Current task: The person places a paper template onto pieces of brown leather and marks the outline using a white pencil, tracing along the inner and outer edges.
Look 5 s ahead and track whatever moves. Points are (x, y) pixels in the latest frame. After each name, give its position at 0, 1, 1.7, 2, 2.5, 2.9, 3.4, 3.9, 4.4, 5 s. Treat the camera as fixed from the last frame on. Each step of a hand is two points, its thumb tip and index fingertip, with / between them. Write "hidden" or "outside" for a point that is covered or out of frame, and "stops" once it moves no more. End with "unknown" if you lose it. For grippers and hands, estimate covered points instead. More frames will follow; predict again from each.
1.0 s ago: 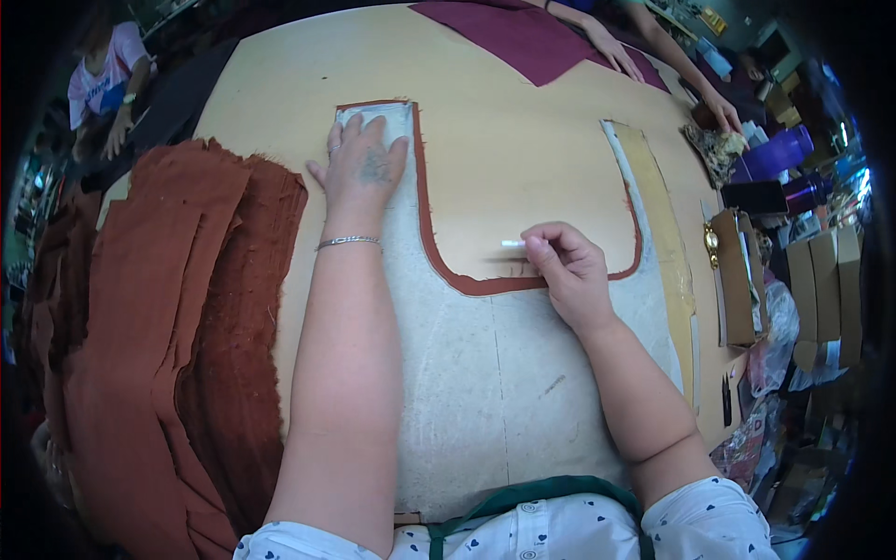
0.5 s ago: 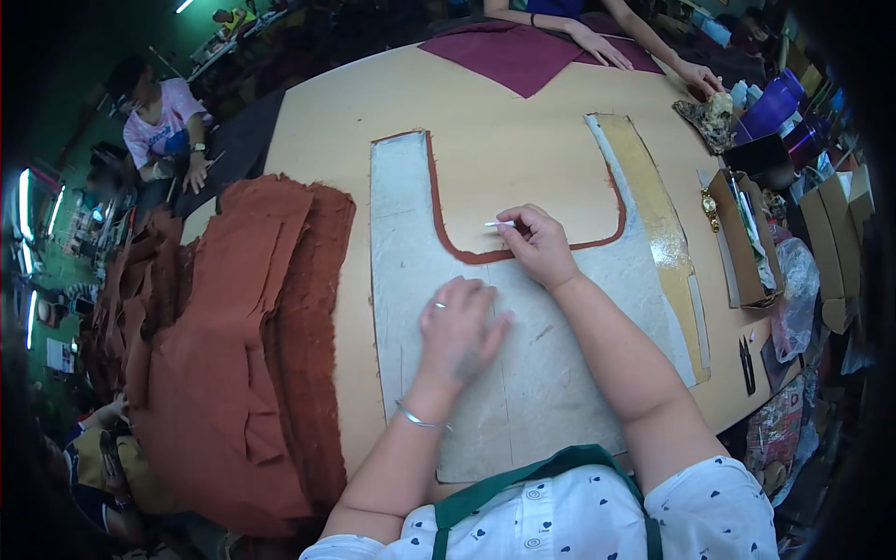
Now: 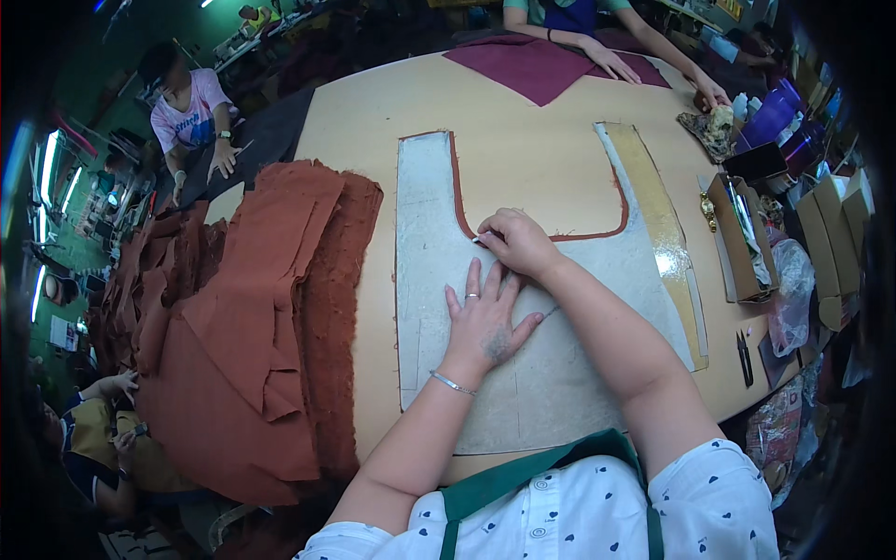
white marking pencil: (480, 238) (655, 206) (563, 234) (587, 234) (653, 203) (653, 200) (652, 196) (651, 200) (636, 221) (629, 210)
grey U-shaped paper template: (539, 329) (539, 329) (539, 329) (539, 329) (543, 314) (548, 310) (544, 311) (537, 322) (525, 330) (525, 330)
brown U-shaped leather piece: (563, 238) (563, 238) (563, 238) (563, 238) (563, 238) (568, 242) (566, 244) (543, 240) stops
left hand: (537, 313)/(515, 267) (516, 312)/(498, 267) (628, 309)/(621, 271) (629, 309)/(624, 269) (616, 289)/(615, 259) (608, 181)/(603, 164) (603, 168)/(595, 146) (631, 213)/(630, 195) (650, 304)/(653, 267) (649, 301)/(652, 267)
right hand: (487, 232)/(486, 226) (655, 199)/(653, 199) (562, 223)/(570, 226) (586, 227)/(593, 226) (661, 190)/(669, 203) (671, 184)/(667, 199) (662, 187)/(662, 204) (659, 191)/(661, 207) (640, 204)/(645, 212) (627, 198)/(639, 197)

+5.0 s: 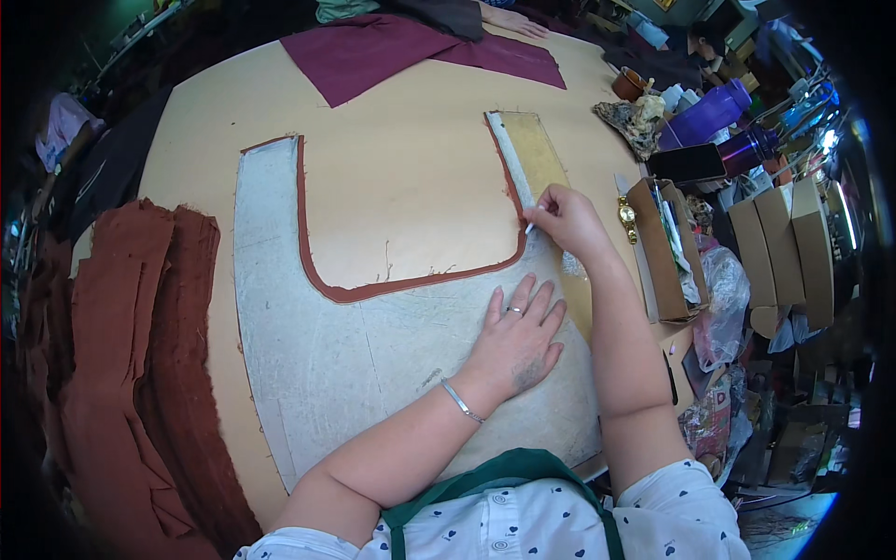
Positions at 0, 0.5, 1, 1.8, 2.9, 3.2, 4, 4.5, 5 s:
white marking pencil: (531, 225) (497, 120) (586, 161) (554, 149) (535, 116) (542, 131) (574, 226) (611, 339) (649, 403)
left hand: (557, 341)/(560, 300) (557, 348)/(562, 304) (553, 347)/(559, 303) (532, 167)/(512, 134) (540, 173)/(514, 132) (543, 181)/(515, 132) (549, 202)/(537, 152) (580, 358)/(584, 290) (490, 364)/(478, 325)
right hand: (528, 211)/(543, 209) (491, 108)/(505, 105) (591, 157)/(597, 162) (557, 148)/(557, 146) (541, 104)/(543, 105) (555, 126)/(556, 128) (581, 229)/(579, 227) (618, 344)/(614, 340) (658, 406)/(661, 406)

